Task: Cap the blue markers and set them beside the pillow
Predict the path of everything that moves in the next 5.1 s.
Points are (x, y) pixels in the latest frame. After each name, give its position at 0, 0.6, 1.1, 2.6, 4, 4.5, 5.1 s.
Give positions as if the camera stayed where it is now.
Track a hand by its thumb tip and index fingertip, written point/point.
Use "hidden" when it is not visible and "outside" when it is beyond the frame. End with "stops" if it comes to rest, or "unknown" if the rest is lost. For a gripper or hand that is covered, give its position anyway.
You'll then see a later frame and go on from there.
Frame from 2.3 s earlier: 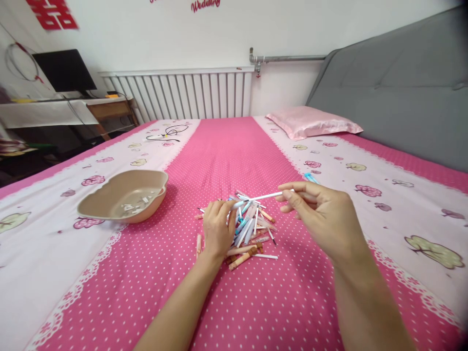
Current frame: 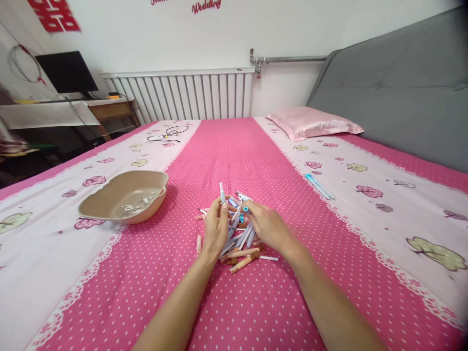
light blue marker body: (223, 197) (245, 207) (246, 207) (246, 212) (253, 223) (245, 226) (251, 223)
thin white ink refill: (221, 185) (256, 196) hidden hidden hidden hidden hidden
blue and white marker tube: (245, 210) (270, 188) (262, 190) (257, 194) (257, 199) (251, 197) (251, 198)
left hand: (227, 204)/(231, 199) (242, 214)/(247, 212) (243, 215)/(248, 210) (246, 218)/(251, 212) (258, 225)/(262, 221) (247, 221)/(256, 229) (257, 226)/(259, 220)
right hand: (248, 213)/(239, 212) (263, 190)/(263, 186) (255, 197)/(254, 186) (249, 203)/(248, 192) (244, 210)/(249, 191) (249, 210)/(241, 191) (247, 214)/(248, 197)

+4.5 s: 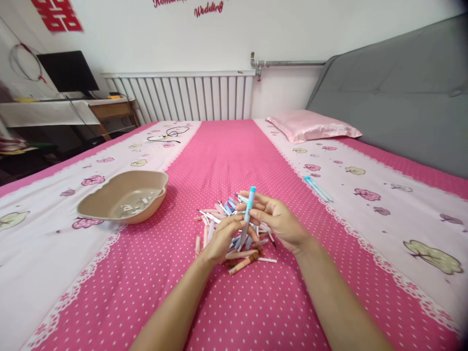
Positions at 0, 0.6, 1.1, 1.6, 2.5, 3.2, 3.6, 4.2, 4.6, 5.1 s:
light blue marker body: (245, 227) (250, 224) (247, 239) (251, 230) (215, 205) (218, 207) stops
blue and white marker tube: (251, 198) (251, 199) (258, 202) (255, 199) (209, 184) (215, 186) stops
left hand: (246, 222)/(255, 230) (256, 227)/(258, 221) (247, 229)/(264, 238) (255, 230)/(260, 238) (222, 200)/(222, 205) (225, 203)/(224, 209) (228, 203)/(225, 209) stops
right hand: (249, 211)/(241, 192) (247, 216)/(248, 198) (253, 219)/(241, 197) (250, 217)/(241, 197) (263, 200)/(260, 192) (240, 225)/(237, 221) (241, 227)/(236, 223) (238, 227)/(237, 227) (254, 208)/(252, 209) (249, 211)/(247, 214)

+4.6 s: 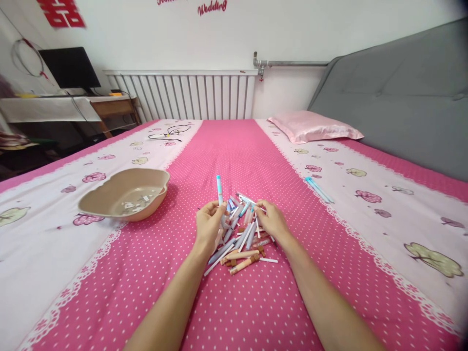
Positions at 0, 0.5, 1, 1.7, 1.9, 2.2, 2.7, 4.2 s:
light blue marker body: (221, 205) (222, 204) (222, 205) (222, 204) (222, 204) (222, 205) (229, 205) (247, 209)
blue and white marker tube: (219, 184) (220, 185) (220, 185) (220, 185) (220, 185) (222, 185) (230, 186) (259, 198)
small blue end cap: hidden hidden hidden (260, 205) (264, 205) (260, 206) (261, 201) (266, 189)
left hand: (231, 202)/(228, 207) (231, 202)/(228, 207) (231, 202)/(229, 208) (232, 203)/(229, 208) (232, 203)/(229, 209) (232, 203)/(229, 208) (237, 208)/(236, 209) (243, 217)/(247, 214)
right hand: (255, 207)/(253, 209) (250, 211)/(248, 213) (245, 212)/(243, 214) (262, 203)/(261, 206) (266, 201)/(265, 206) (260, 204)/(260, 210) (263, 198)/(262, 201) (268, 192)/(266, 187)

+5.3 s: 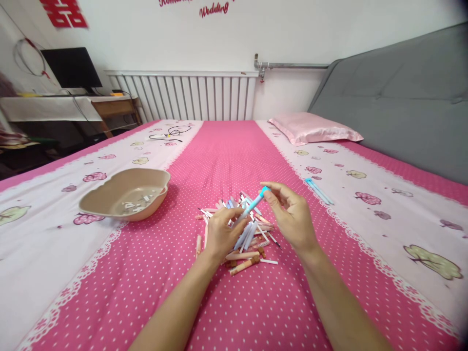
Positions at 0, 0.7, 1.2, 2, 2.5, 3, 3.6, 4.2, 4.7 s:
light blue marker body: (248, 210) (247, 208) (225, 200) (254, 180) (320, 171) (337, 190) (325, 185) (321, 189) (321, 189)
blue and white marker tube: (258, 198) (257, 195) (218, 185) (251, 160) (322, 155) (336, 175) (319, 175) (313, 179) (313, 181)
small blue end cap: (265, 189) (263, 187) (214, 176) (249, 149) (322, 144) (335, 166) (316, 169) (310, 174) (308, 175)
left hand: (246, 218)/(246, 216) (246, 218)/(245, 215) (239, 209)/(232, 208) (260, 218)/(246, 202) (326, 324)/(309, 272) (322, 323)/(308, 276) (312, 313)/(309, 275) (311, 313)/(311, 276) (318, 323)/(311, 277)
right hand: (266, 194)/(261, 183) (265, 193)/(265, 180) (237, 230)/(235, 219) (257, 196)/(257, 196) (320, 186)/(319, 186) (339, 200)/(342, 201) (334, 197)/(332, 197) stops

